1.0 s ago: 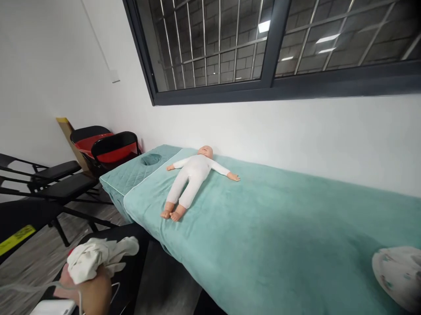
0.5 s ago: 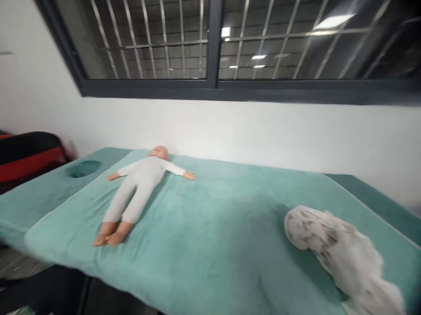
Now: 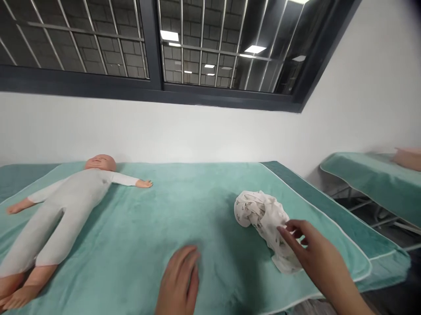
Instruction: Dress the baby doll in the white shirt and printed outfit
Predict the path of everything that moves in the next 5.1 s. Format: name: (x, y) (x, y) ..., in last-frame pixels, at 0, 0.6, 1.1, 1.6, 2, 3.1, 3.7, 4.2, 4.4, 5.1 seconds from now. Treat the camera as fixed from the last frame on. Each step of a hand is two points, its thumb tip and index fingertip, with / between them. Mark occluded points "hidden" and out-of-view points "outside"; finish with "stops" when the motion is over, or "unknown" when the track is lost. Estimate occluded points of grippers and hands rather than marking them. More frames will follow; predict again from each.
white baby shirt with teal print: (283, 249) (241, 216) (194, 244) (204, 255) (183, 193) (147, 237) (164, 210) (173, 232) (184, 244) (181, 214)
crumpled printed outfit: (255, 210) (255, 210) (243, 229) (251, 242) (272, 212) stops
left hand: (196, 271)/(201, 255) (191, 230)/(197, 230) unknown
right hand: (277, 229)/(283, 228) (248, 208)/(242, 205) (185, 300)/(190, 282) (186, 228)/(183, 212) (209, 181)/(212, 173) (190, 226)/(188, 212) (219, 184)/(220, 188) (237, 185)/(234, 185) (216, 188)/(224, 191) (200, 182)/(205, 183)

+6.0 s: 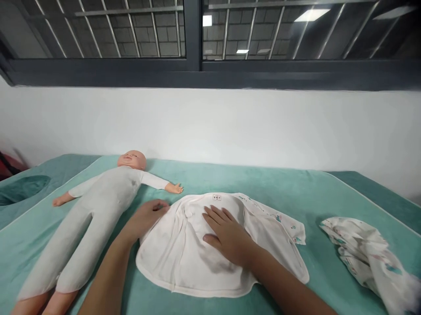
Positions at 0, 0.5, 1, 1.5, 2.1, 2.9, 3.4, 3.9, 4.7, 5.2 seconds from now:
white baby shirt with teal print: (214, 243) (213, 244) (215, 239) (217, 239) (223, 244) (220, 243) (219, 242) (219, 243) (225, 248) (220, 249)
left hand: (167, 203)/(167, 210) (189, 215)/(190, 219) (247, 313)/(247, 278) (263, 277)/(266, 272) (281, 292)/(289, 298) outside outside (284, 287)/(284, 269) (220, 266)/(221, 261) (168, 264)/(166, 265)
right hand: (204, 238)/(200, 216) (205, 239)/(200, 220) (286, 245)/(290, 235) (262, 215)/(260, 212) (269, 206)/(262, 208) (266, 204)/(261, 202) (266, 207)/(262, 198) (266, 204)/(263, 203) (261, 211)/(256, 204) (243, 228)/(238, 207)

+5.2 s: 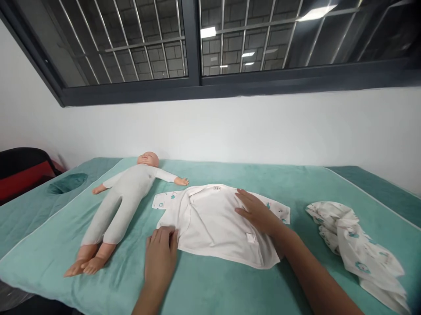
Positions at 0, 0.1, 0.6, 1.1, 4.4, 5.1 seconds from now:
baby doll: (134, 186) (134, 186) (134, 186) (134, 186) hidden (224, 213)
white baby shirt with teal print: (217, 224) (217, 224) (213, 221) (215, 222) (190, 229) (182, 232)
left hand: (177, 232)/(176, 234) (175, 232)/(174, 233) (166, 239)/(169, 241) (167, 231)/(167, 229) (184, 207)/(185, 208) (176, 194)/(172, 199)
right hand: (235, 208)/(233, 194) (227, 208)/(224, 196) (194, 203)/(192, 199) (190, 206)/(187, 201) unknown

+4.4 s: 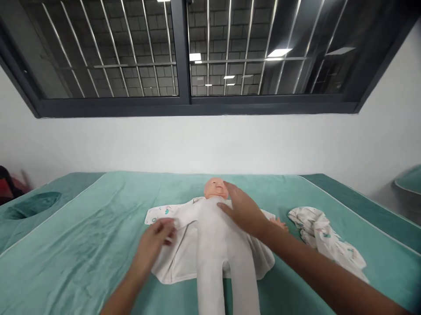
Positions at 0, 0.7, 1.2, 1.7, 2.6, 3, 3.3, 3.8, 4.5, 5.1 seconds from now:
baby doll: hidden (212, 224) (218, 220) (220, 220) (220, 228) (215, 219) (212, 217) (206, 219) (208, 225) (214, 225)
white baby shirt with teal print: (183, 247) (175, 250) (173, 247) (171, 243) (185, 247) (183, 246) (181, 249) (182, 229) (186, 215) (187, 220)
left hand: (177, 223)/(177, 225) (167, 210)/(163, 216) unknown

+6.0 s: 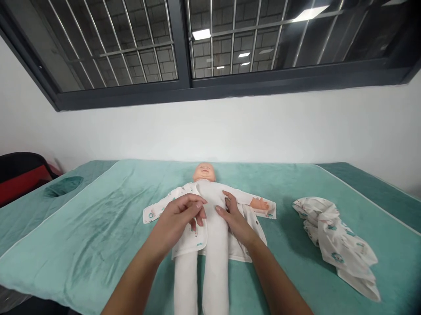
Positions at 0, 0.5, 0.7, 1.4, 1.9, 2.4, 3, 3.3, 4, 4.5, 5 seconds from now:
baby doll: (208, 213) (208, 211) (210, 211) (199, 202) (195, 195) (192, 194) (196, 196) (199, 196) (206, 210) (201, 210) (201, 210)
white baby shirt with teal print: (189, 232) (191, 226) (192, 224) (231, 230) (233, 230) (245, 220) (249, 224) (245, 225) (223, 205) (204, 215) (208, 216)
left hand: (199, 200)/(204, 205) (195, 187)/(196, 186) (200, 179)/(202, 177) (227, 187)/(231, 185) (221, 188)/(226, 188) (218, 190)/(220, 190) (225, 191)/(225, 190) (237, 202)/(232, 192) (216, 180)/(221, 178) (192, 182)/(196, 185) (202, 221)/(203, 212)
right hand: (218, 206)/(223, 192) (218, 206)/(224, 191) (218, 206)/(223, 191) (232, 200)/(227, 198) (239, 201)/(243, 205) (263, 186)/(254, 191) (258, 191)/(251, 193) (257, 212)/(243, 192) (246, 231)/(230, 212) (228, 205)/(225, 209) (227, 201)/(231, 214)

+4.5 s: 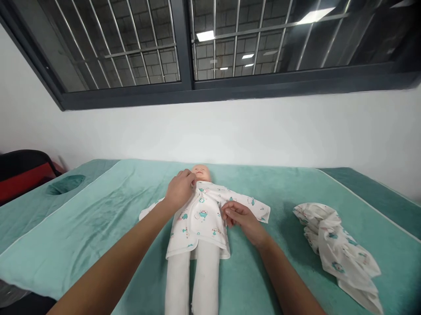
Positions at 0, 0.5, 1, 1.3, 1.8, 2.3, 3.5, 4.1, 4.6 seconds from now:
baby doll: (199, 214) (199, 214) (194, 214) (201, 198) (201, 198) (207, 198) stops
white baby shirt with teal print: (203, 219) (206, 220) (200, 219) (208, 203) (207, 201) (208, 202) (211, 203) stops
crumpled printed outfit: (337, 248) (337, 248) (337, 248) (337, 248) (337, 248) (337, 248) (337, 248) (337, 248) (350, 241)
left hand: (191, 184)/(195, 187) (200, 225)/(201, 215) (172, 209)/(175, 210) (189, 194)/(189, 188) (166, 197)/(168, 192) (159, 198)/(161, 193) (152, 199)/(156, 194) stops
right hand: (226, 209)/(223, 213) (226, 204)/(229, 219) (222, 208)/(222, 207) (223, 200)/(225, 189) (223, 200)/(221, 198) (225, 211)/(228, 221) (226, 237)/(228, 229) (244, 242)/(244, 235) (347, 262)/(351, 255)

